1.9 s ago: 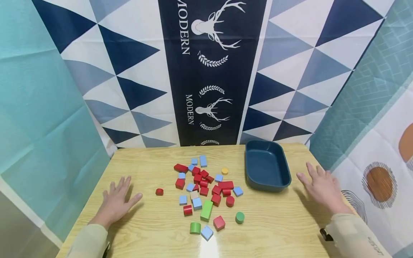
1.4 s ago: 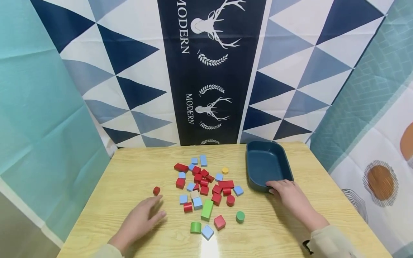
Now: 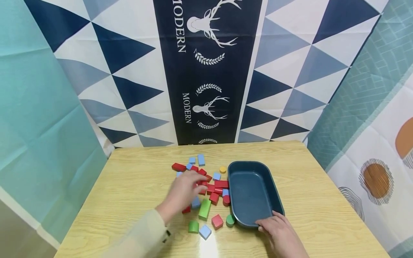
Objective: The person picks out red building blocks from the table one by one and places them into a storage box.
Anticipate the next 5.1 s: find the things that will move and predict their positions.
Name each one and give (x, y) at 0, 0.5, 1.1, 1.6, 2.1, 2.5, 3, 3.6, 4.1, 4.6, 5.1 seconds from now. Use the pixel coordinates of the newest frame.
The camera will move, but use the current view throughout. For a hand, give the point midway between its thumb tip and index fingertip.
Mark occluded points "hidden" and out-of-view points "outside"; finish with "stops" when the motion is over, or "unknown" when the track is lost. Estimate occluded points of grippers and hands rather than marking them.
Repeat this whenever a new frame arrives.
red cylinder block: (187, 211) (187, 211) (187, 211) (187, 211) (186, 209) (190, 215) (205, 190) (255, 188) (249, 191) (243, 194) (237, 196)
left hand: (214, 184) (251, 210) (246, 198) (194, 214) (197, 210) (199, 216) (220, 191) (263, 192) (249, 194) (251, 196) (236, 190)

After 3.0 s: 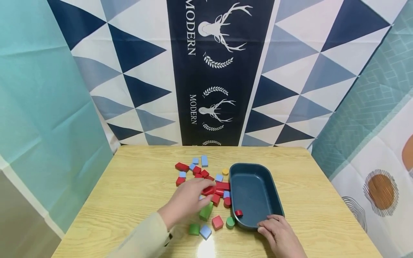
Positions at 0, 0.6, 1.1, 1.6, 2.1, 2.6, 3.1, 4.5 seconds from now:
red cylinder block: (208, 191) (257, 192) (251, 194) (245, 196) (239, 198) stops
red cube block: (217, 222) (217, 222) (217, 222) (217, 222) (217, 222) (218, 224) (222, 225) (270, 206)
left hand: (222, 192) (265, 195) (251, 197) (253, 200) (238, 192) (229, 225) (232, 225) (280, 206)

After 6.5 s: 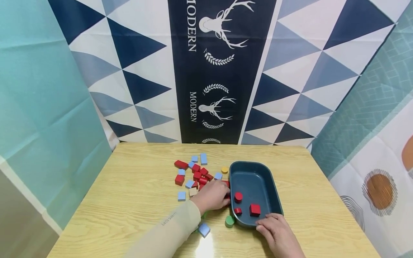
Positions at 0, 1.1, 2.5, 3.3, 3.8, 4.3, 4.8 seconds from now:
red cylinder block: hidden (242, 171) (240, 186) stops
red cube block: (214, 197) (214, 197) (214, 197) (240, 192) (257, 188) hidden hidden
left hand: (235, 200) (251, 172) (227, 177) (228, 193) (267, 192) (263, 197) (263, 198)

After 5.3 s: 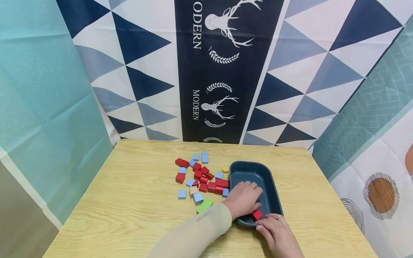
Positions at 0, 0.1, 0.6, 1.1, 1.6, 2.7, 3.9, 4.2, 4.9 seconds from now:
red cube block: (203, 188) (203, 188) (203, 188) (203, 188) (203, 182) hidden hidden (240, 192) (240, 192)
left hand: (268, 199) (267, 197) (216, 171) (214, 185) (213, 183) (249, 189) (251, 186) (239, 175) (219, 182)

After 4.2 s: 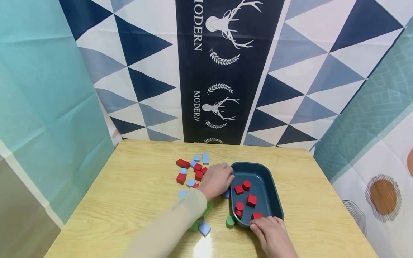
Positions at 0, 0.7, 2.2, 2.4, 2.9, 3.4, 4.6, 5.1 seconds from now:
red cube block: (212, 187) (210, 186) (240, 183) hidden hidden hidden (237, 181) (237, 181)
left hand: (239, 176) (219, 183) (247, 181) (247, 185) (248, 189) (247, 184) (190, 179) (194, 176)

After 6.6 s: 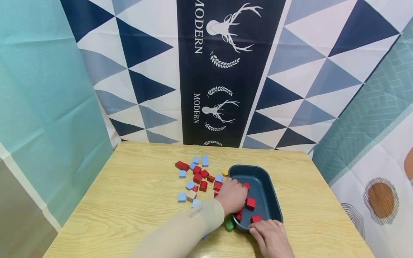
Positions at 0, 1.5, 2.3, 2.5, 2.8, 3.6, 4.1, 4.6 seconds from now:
red cylinder block: (203, 186) (203, 186) hidden hidden hidden (260, 189) hidden hidden
left hand: (251, 196) (249, 190) (218, 183) (216, 182) (220, 179) (267, 194) (261, 193) (260, 195)

